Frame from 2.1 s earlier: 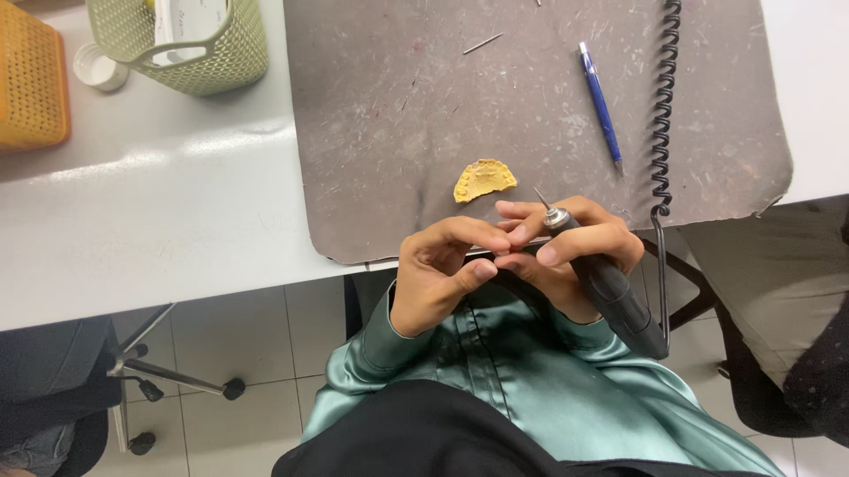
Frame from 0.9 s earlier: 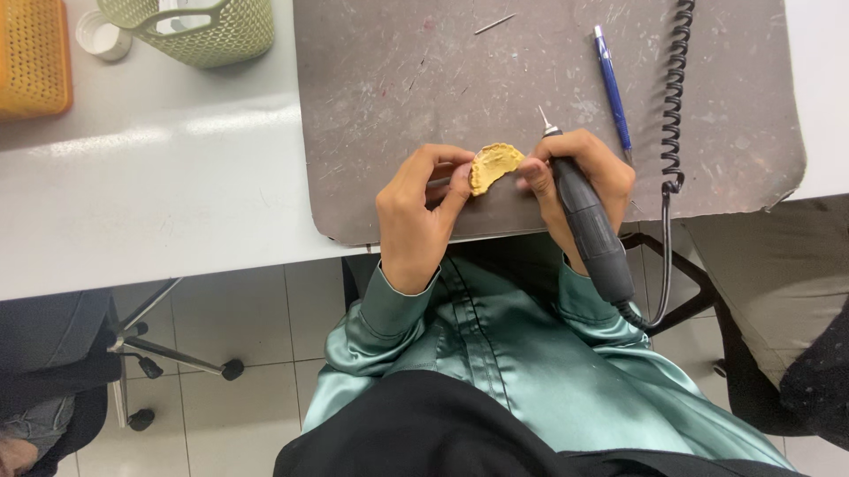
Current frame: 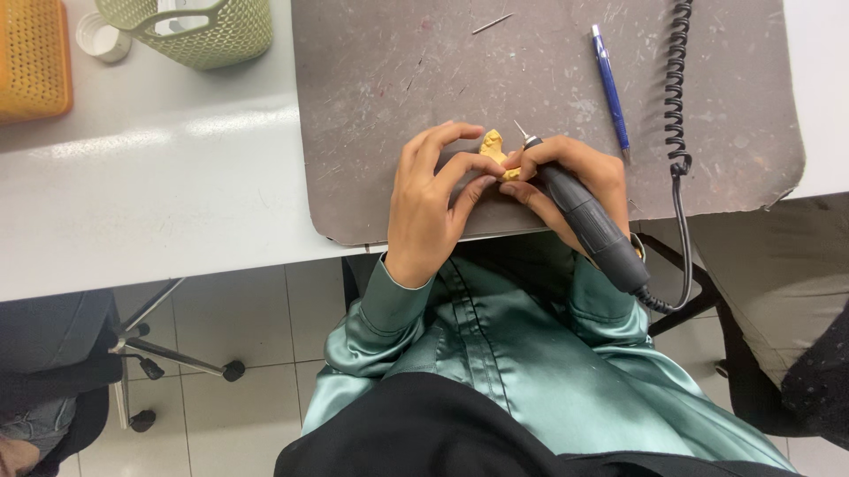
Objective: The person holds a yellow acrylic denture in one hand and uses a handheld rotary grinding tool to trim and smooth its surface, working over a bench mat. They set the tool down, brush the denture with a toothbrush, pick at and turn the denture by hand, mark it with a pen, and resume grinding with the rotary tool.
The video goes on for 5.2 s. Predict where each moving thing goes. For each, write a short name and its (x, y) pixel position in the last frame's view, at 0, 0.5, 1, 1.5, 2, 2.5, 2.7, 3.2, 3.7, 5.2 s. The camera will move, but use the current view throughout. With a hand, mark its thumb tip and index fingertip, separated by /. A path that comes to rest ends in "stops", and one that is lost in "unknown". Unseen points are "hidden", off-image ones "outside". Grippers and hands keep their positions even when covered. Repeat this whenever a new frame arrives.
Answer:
yellow denture model: (496, 155) (529, 159) (543, 156) (560, 146) (595, 215) (569, 236) (570, 239) (569, 215) (571, 195) (572, 50)
black rotary grinding tool: (589, 219) (628, 192) (655, 176) (672, 155) (711, 206) (683, 228) (682, 232) (685, 208) (692, 201) (685, 68)
small white tooth crown: hidden hidden hidden (565, 143) (599, 222) (572, 246) (574, 255) (573, 221) (572, 199) hidden
left hand: (488, 181)/(494, 166) (527, 180)/(526, 149) (542, 174)/(535, 142) (568, 167)/(560, 130) (605, 255)/(589, 191) (582, 288)/(572, 206) (582, 292)/(577, 220) (580, 260)/(568, 193) (592, 224)/(554, 184) (578, 80)/outside
right hand: (508, 186)/(524, 169) (538, 173)/(557, 153) (557, 164)/(580, 147) (577, 163)/(598, 142) (639, 248)/(653, 206) (618, 275)/(637, 226) (610, 283)/(637, 233) (607, 242)/(630, 197) (601, 200)/(634, 164) (661, 20)/(625, 42)

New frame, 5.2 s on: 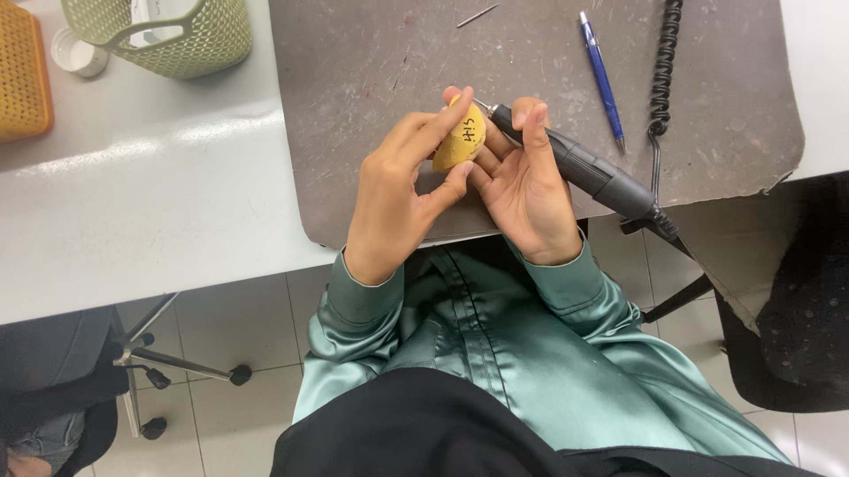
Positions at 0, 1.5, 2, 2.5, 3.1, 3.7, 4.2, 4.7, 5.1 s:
yellow denture model: (460, 138) (421, 108) (405, 113) (414, 111) (419, 102) (474, 113) (456, 90) (457, 100) (471, 81)
black rotary grinding tool: (576, 162) (559, 135) (558, 108) (563, 101) (618, 54) stops
small white tooth crown: hidden (492, 175) (509, 170) (527, 159) (519, 163) (524, 154) (517, 135) (521, 119) (525, 108)
blue pen: (602, 81) (602, 81) (595, 53) (620, 40) outside stops
left hand: (467, 171)/(467, 92) (433, 151)/(389, 65) (431, 148)/(378, 76) (443, 146)/(389, 78) (431, 148)/(459, 121) (516, 171)/(519, 143) (514, 146)/(505, 123) (516, 148)/(512, 118) (491, 119)/(488, 61)
right hand: (548, 112)/(516, 130) (541, 89)/(511, 97) (541, 75)/(493, 66) (559, 64)/(472, 55) (550, 66)/(463, 60) (563, 61)/(483, 45) (579, 95)/(547, 49) (527, 135)/(554, 109) (537, 106)/(565, 75)

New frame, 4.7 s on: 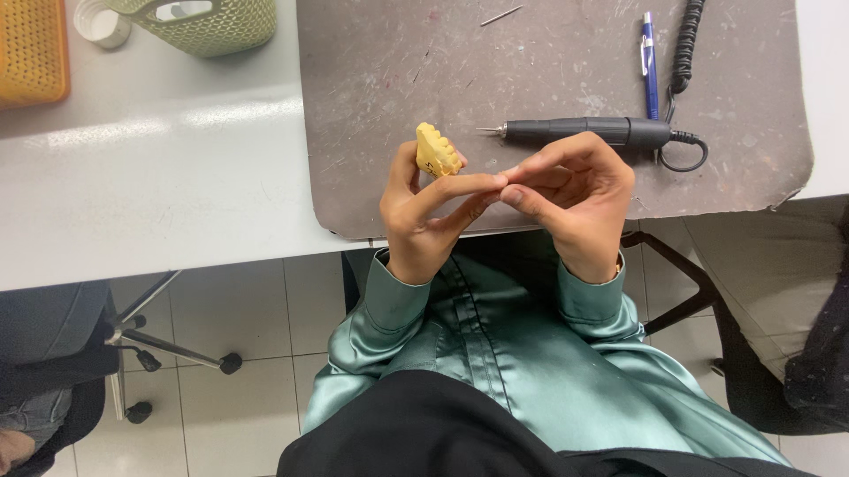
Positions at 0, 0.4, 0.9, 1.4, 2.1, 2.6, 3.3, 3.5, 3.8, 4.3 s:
yellow denture model: (436, 151) (450, 135) (485, 144) (479, 158) (481, 173) (480, 172) (500, 148) (511, 155) (530, 171) (527, 182)
left hand: (498, 200)/(492, 175) (472, 173)/(468, 117) (503, 175)/(477, 99) (502, 182)/(460, 127) (512, 194)/(490, 144) (506, 191)/(485, 156) (530, 169)/(502, 135) (537, 175)/(512, 144) (558, 190)/(536, 159) (550, 195)/(528, 166)
right hand: (510, 188)/(537, 165) (521, 157)/(550, 129) (515, 156)/(554, 107) (517, 177)/(543, 133) (498, 174)/(517, 149) (493, 174)/(514, 145) (753, 62)/(775, 21) (724, 70)/(746, 29) (813, 66)/outside (821, 87)/outside

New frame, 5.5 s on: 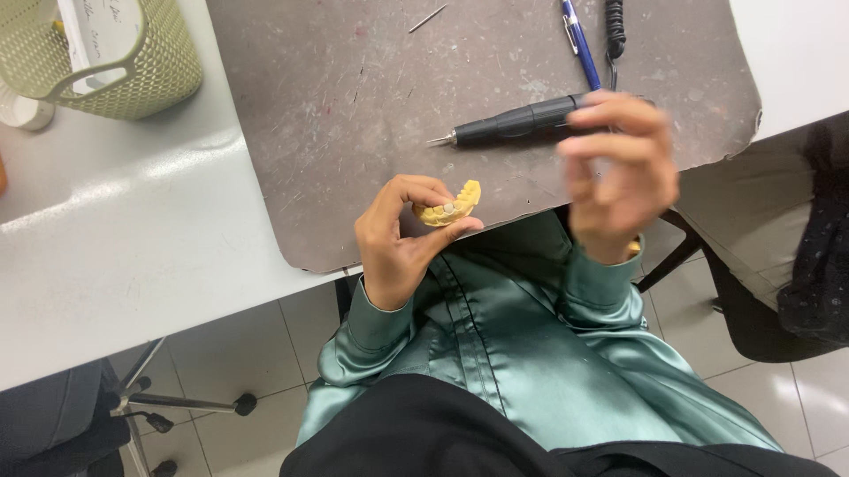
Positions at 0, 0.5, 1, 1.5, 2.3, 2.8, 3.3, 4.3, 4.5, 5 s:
yellow denture model: (452, 208) (452, 205) (456, 191) (454, 179) (408, 202) (398, 216) (381, 208) (415, 199) (437, 190) (436, 194)
purple toothbrush: hidden hidden hidden hidden hidden outside (566, 20) (517, 146) (504, 175) (514, 171)
left hand: (477, 221)/(438, 199) (480, 219)/(448, 191) (476, 209)/(454, 174) (470, 196)/(449, 160) (428, 221)/(400, 188) (423, 235)/(386, 203) (417, 220)/(374, 193) (442, 205)/(414, 183) (441, 207)/(424, 186) (443, 216)/(415, 192)
right hand: (569, 156)/(576, 142) (468, 213)/(465, 176) (471, 201)/(471, 171) (466, 187)/(475, 144) (443, 218)/(453, 161) unknown

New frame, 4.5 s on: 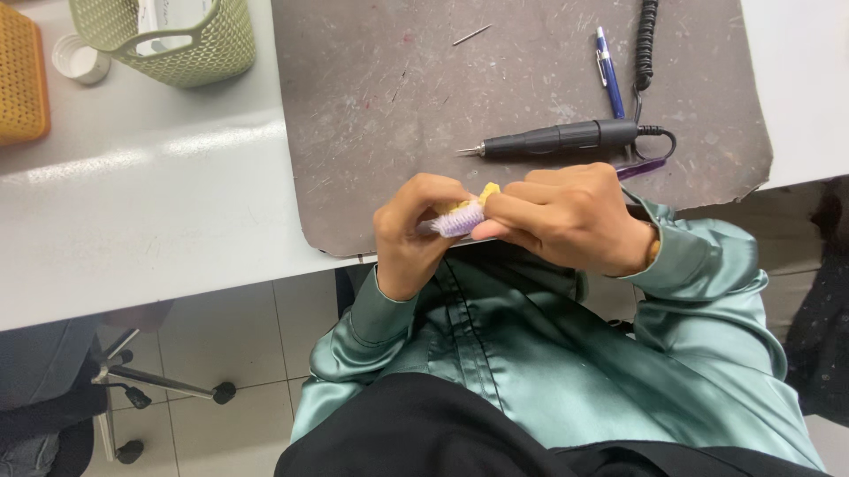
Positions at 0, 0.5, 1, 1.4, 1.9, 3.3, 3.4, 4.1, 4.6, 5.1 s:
yellow denture model: (471, 203) (470, 206) (445, 214) (441, 211) (441, 209) (448, 220) (452, 225) (471, 230) (478, 225) (497, 211)
purple toothbrush: (547, 195) (557, 191) (791, 325) hidden hidden (525, 175) (523, 191) (565, 183) (560, 189) (579, 173)
left hand: (472, 219)/(460, 197) (474, 227)/(452, 201) (465, 232)/(436, 203) (464, 226)/(434, 202) (461, 222)/(433, 196) (461, 236)/(447, 207) (463, 237)/(451, 212) (476, 238)/(468, 216) (488, 247)/(479, 213) (505, 235)/(499, 203)
right hand: (488, 229)/(502, 205) (481, 223)/(507, 206) (796, 355)/(764, 336) (577, 253)/(573, 269) (577, 259)/(583, 268) (472, 225)/(503, 196) (478, 213)/(512, 199) (506, 186)/(544, 199) (519, 175)/(552, 194) (535, 175)/(570, 191)

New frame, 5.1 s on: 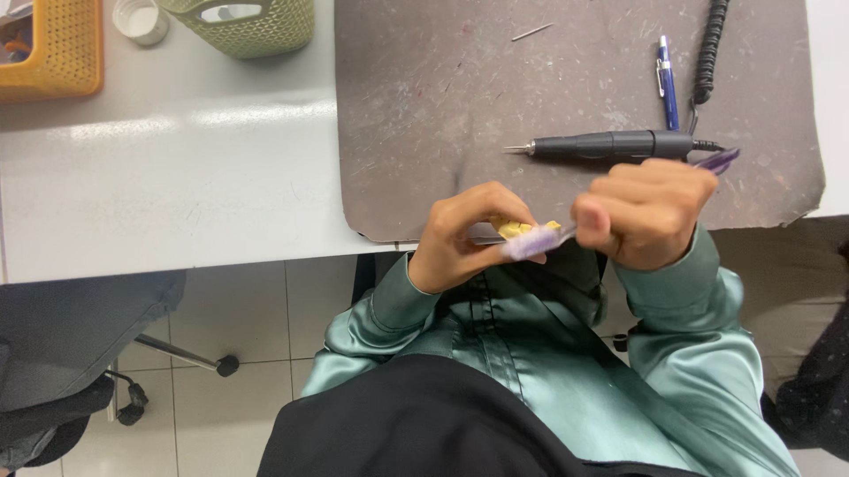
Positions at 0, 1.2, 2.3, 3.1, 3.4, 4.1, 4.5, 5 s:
yellow denture model: (525, 231) (508, 273) (491, 230) (458, 242) (452, 250) (461, 236) stops
purple toothbrush: (620, 205) (621, 242) (612, 173) (625, 231) (556, 249) (583, 261) (540, 265) (553, 262)
left hand: (531, 255)/(528, 223) (510, 283)/(505, 256) (500, 250)/(485, 217) (476, 265)/(449, 231) (470, 282)/(442, 224) (483, 257)/(458, 223) (483, 251)/(467, 220) (481, 247)/(465, 214)
right hand: (570, 199)/(603, 218) (554, 243)/(582, 257) (560, 160)/(598, 187) (596, 242)/(573, 214) (496, 259)/(499, 216) (508, 237)/(524, 212) (482, 271)/(476, 218) (486, 262)/(492, 211)

